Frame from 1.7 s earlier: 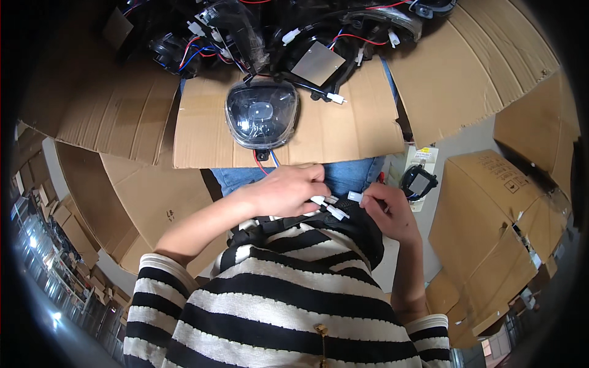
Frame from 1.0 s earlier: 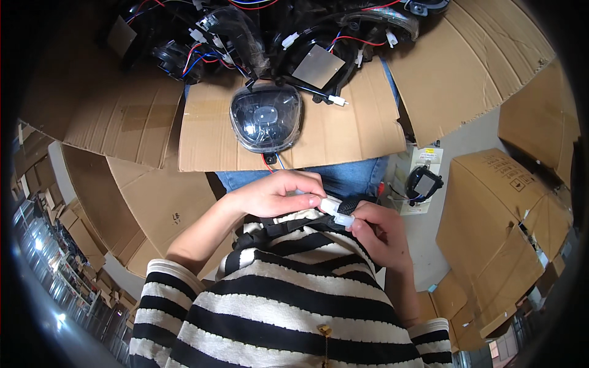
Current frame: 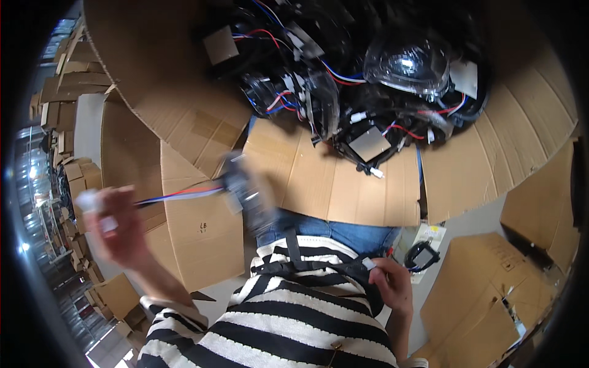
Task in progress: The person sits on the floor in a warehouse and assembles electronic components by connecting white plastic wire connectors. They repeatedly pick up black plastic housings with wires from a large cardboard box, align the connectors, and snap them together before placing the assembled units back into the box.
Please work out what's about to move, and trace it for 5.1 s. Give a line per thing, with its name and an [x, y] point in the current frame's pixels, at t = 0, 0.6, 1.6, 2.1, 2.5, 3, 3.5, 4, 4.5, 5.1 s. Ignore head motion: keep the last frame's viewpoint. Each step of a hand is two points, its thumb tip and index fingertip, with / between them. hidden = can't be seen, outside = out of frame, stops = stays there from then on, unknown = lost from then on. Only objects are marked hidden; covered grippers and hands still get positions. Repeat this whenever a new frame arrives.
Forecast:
white test connector with lead: [369, 264] [351, 260] [342, 268] [340, 271] [334, 273] [323, 272] [331, 256] [326, 256] [328, 259] [371, 250]
black headlamp with clear lens and wires: [247, 193] [165, 204] hidden hidden hidden hidden hidden hidden hidden hidden
black headlamp with clear lens and wires: [229, 47] [229, 47] [304, 112] [309, 183] [314, 188] [314, 183] [315, 189] [318, 187] [319, 185] [320, 183]
left hand: [102, 221]/[114, 207] [145, 169]/[149, 169] [271, 92]/[278, 87] [272, 226]/[270, 219] [293, 245]/[306, 225] [316, 251]/[322, 231] [317, 266]/[333, 248] [309, 282]/[291, 281] [314, 277]/[281, 270] [310, 259]/[314, 258]
right hand: [375, 271]/[370, 267] [357, 265]/[353, 261] [351, 270]/[351, 265] [349, 273]/[351, 269] [344, 275]/[346, 272] [334, 276]/[336, 270] [346, 258]/[348, 255] [340, 253]/[339, 252] [343, 263]/[345, 260] [379, 251]/[381, 248]

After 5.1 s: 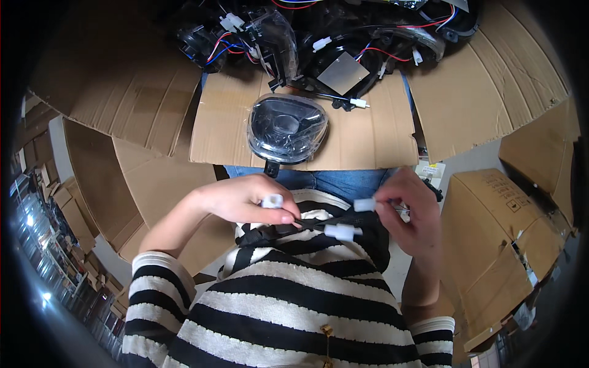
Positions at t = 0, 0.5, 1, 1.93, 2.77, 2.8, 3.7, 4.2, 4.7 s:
white test connector with lead: [364, 205] [344, 228] [343, 217] [348, 222] [342, 217] [340, 217] [335, 221] [307, 242] [329, 239]
black headlamp with clear lens and wires: [287, 128] [288, 128] [289, 129] [107, 214] hidden hidden hidden hidden hidden
black headlamp with clear lens and wires: [204, 44] [204, 44] [204, 44] [204, 44] [186, 33] [184, 34] [275, 130] [224, 130] [271, 145]
left hand: [290, 225]/[296, 222] [282, 213]/[293, 205] [281, 205]/[290, 196] [48, 216]/[49, 210] [235, 50]/[224, 36] [235, 51]/[224, 38] [187, 79]/[215, 59] [216, 193]/[233, 184] [278, 216]/[291, 199]
right hand: [375, 205]/[378, 201] [356, 228]/[360, 224] [356, 217]/[360, 218] [360, 225]/[361, 222] [356, 219]/[357, 218] [355, 220]/[356, 218] [347, 223]/[349, 221] [322, 241]/[323, 238] [337, 246]/[338, 238]

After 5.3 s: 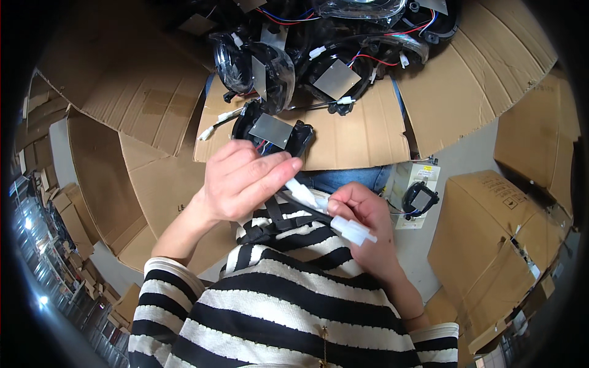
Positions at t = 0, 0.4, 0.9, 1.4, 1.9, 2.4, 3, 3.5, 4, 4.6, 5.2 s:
white test connector with lead: [321, 202] [346, 168] [361, 210] [372, 238] [364, 234] [367, 216] [352, 227] [350, 213] [353, 216] [357, 211] [362, 206]
black headlamp with clear lens and wires: [273, 134] [287, 129] [285, 133] [286, 136] [296, 133] [296, 136] [102, 163] hidden hidden hidden hidden
black headlamp with clear lens and wires: [233, 64] [233, 64] [233, 64] [233, 64] [233, 64] [233, 64] [233, 64] [233, 64] [225, 63] [242, 62] [296, 124]
left hand: [278, 175]/[293, 160] [288, 157]/[311, 138] [296, 188]/[317, 158] [281, 207]/[296, 196] [291, 196]/[300, 186] [294, 193]/[304, 182] [65, 180]/[62, 175] [218, 149]/[212, 132] [254, 124]/[248, 118] [245, 108]/[253, 110] [202, 115]/[228, 106]
right hand: [334, 202]/[335, 205] [351, 174]/[351, 175] [373, 216]/[372, 211] [383, 237]/[388, 231] [371, 240]/[376, 236] [372, 223]/[376, 223] [361, 228]/[365, 225] [361, 216]/[365, 213] [363, 219]/[367, 215] unknown

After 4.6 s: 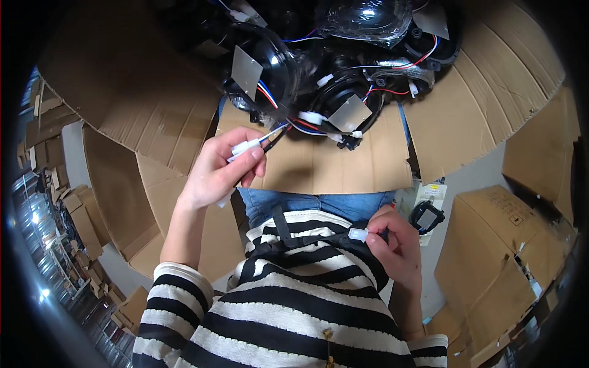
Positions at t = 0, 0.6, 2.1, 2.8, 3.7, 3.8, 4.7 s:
white test connector with lead: [361, 239] [365, 235] [358, 244] [371, 253] [429, 201] [439, 196] [426, 272]
black headlamp with clear lens and wires: [258, 103] [308, 162] [295, 162] [359, 191] [349, 209] [346, 201] [374, 174]
left hand: [261, 147]/[268, 147] [221, 151]/[245, 141] [358, 215]/[378, 177] [339, 268]/[333, 259] [417, 198]/[389, 220] [435, 195]/[406, 214] [358, 235]/[368, 228]

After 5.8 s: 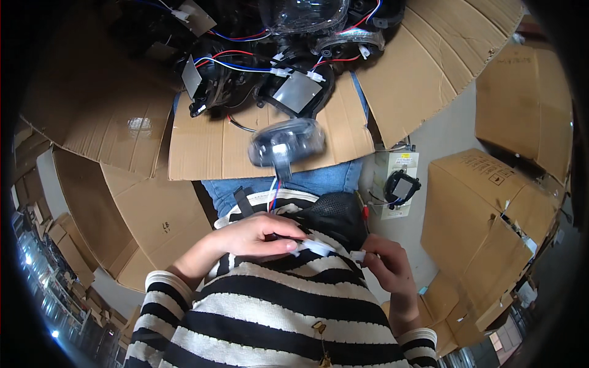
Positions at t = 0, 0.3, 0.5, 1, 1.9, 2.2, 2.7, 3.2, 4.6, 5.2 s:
white test connector with lead: [358, 256] [354, 260] [345, 263] [338, 258] [338, 234] [336, 227] [326, 229] [320, 231] [275, 203] [294, 201]
black headlamp with clear lens and wires: [286, 144] [288, 153] [290, 153] [288, 153] [104, 224] hidden hidden hidden hidden hidden
black headlamp with clear lens and wires: hidden hidden hidden hidden [235, 87] [235, 87] [235, 87] [240, 87] [236, 135] [231, 134]
left hand: [297, 246]/[307, 241] [308, 251]/[319, 250] [310, 254]/[323, 251] [308, 251]/[315, 252] [45, 278]/[39, 261] [105, 194]/[110, 191] [262, 149]/[268, 125] [250, 117]/[247, 109] [253, 206]/[268, 194] [262, 203]/[278, 191]
right hand: [365, 257]/[363, 256] [362, 262]/[359, 261] [353, 263]/[351, 261] [346, 260]/[350, 259] [349, 235]/[349, 237] [346, 230]/[347, 231] [340, 229]/[338, 231] [333, 233]/[334, 233] [285, 205]/[286, 207] [302, 206]/[303, 210]

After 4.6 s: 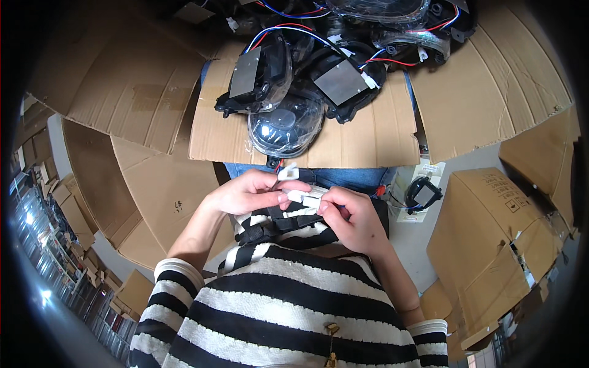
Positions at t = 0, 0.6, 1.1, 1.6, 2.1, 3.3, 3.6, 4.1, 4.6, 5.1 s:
white test connector with lead: [312, 202] [331, 202] [336, 232] [334, 232] [323, 243] [340, 225] [344, 218] [348, 224] [351, 221] [286, 243]
black headlamp with clear lens and wires: [285, 123] [284, 124] [289, 120] [293, 123] [291, 124] [113, 206] hidden hidden hidden hidden
black headlamp with clear lens and wires: [258, 78] [258, 78] [258, 78] [258, 78] [258, 78] [258, 78] [258, 78] [252, 77] [250, 77] [251, 154]
left hand: [285, 201]/[303, 190] [298, 202]/[316, 190] [292, 212]/[302, 208] [294, 213]/[303, 211] [296, 220]/[299, 225] [76, 199]/[80, 196] [103, 153]/[108, 149] [315, 50]/[319, 44] [240, 82]/[259, 72] [255, 231]/[268, 227]
right hand: [323, 206]/[323, 209] [339, 209]/[339, 213] [348, 235]/[348, 237] [346, 234]/[344, 237] [336, 244]/[339, 245] [353, 227]/[352, 228] [356, 222]/[355, 222] [359, 229]/[358, 229] [356, 225]/[355, 225] [300, 244]/[302, 242]

